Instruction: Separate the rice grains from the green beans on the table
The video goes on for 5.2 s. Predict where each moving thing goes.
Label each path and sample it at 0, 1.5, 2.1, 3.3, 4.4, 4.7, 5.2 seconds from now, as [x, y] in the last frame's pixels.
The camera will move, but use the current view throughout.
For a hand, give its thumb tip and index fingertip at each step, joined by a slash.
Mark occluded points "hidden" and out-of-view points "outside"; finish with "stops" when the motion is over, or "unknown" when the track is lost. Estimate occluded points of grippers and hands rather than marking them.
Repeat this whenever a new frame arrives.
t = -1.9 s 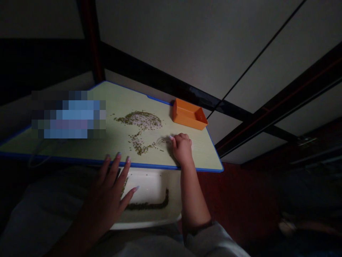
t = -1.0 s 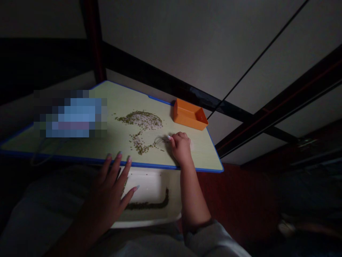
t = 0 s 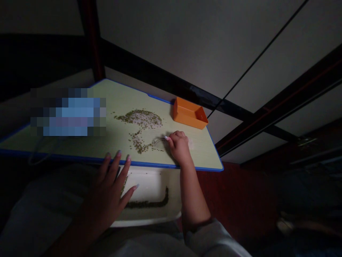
clear plastic scraper: [159, 141] [153, 143] [173, 142] [153, 151] [152, 152] [156, 151] [166, 138]
right hand: [166, 138]/[167, 143] [158, 140]/[161, 144] [180, 139]/[178, 145] [159, 147]/[162, 151] [158, 147]/[160, 152] [163, 144]/[162, 152] [177, 137]/[174, 144]

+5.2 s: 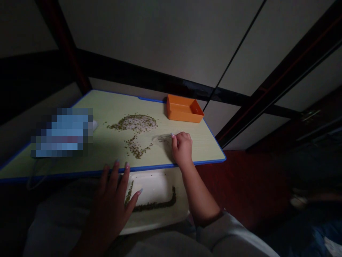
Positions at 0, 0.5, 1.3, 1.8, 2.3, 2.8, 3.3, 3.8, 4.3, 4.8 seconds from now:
clear plastic scraper: [162, 138] [172, 136] [166, 137] [163, 139] [165, 139] [168, 142] [167, 143] [166, 143] [165, 144] [164, 145]
right hand: [173, 135]/[172, 143] [183, 135]/[181, 140] [173, 134]/[173, 139] [170, 136]/[171, 140] [172, 136]/[172, 140] [176, 139]/[176, 145] [174, 140]/[176, 146] [173, 140]/[175, 146] [172, 141]/[174, 148] [170, 142]/[172, 149]

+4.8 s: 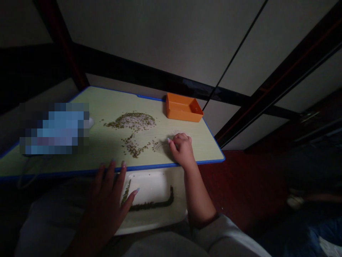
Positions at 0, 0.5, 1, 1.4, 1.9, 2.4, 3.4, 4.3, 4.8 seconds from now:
clear plastic scraper: [162, 144] [164, 144] [162, 142] [165, 141] [164, 141] [170, 137] [169, 136] [168, 134] [151, 141]
right hand: [169, 141]/[171, 148] [171, 141]/[172, 148] [168, 139]/[170, 146] [172, 138]/[174, 144] [171, 138]/[172, 144] [178, 134]/[178, 140] [176, 132]/[177, 137] [174, 131]/[176, 137] [156, 140]/[159, 141]

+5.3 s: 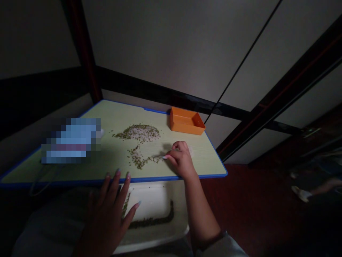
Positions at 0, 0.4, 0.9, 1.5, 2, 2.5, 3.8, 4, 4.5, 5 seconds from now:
clear plastic scraper: [158, 156] [171, 149] [169, 154] [168, 155] [170, 155] [170, 156] [168, 155] [165, 156] [166, 157] [165, 159]
right hand: [164, 155]/[166, 157] [181, 147]/[179, 150] [175, 149]/[176, 151] [174, 151]/[174, 153] [178, 151]/[177, 154] [177, 152]/[176, 156] [174, 152]/[175, 156] [174, 152]/[174, 156] [173, 153]/[173, 158] [172, 155]/[173, 160]

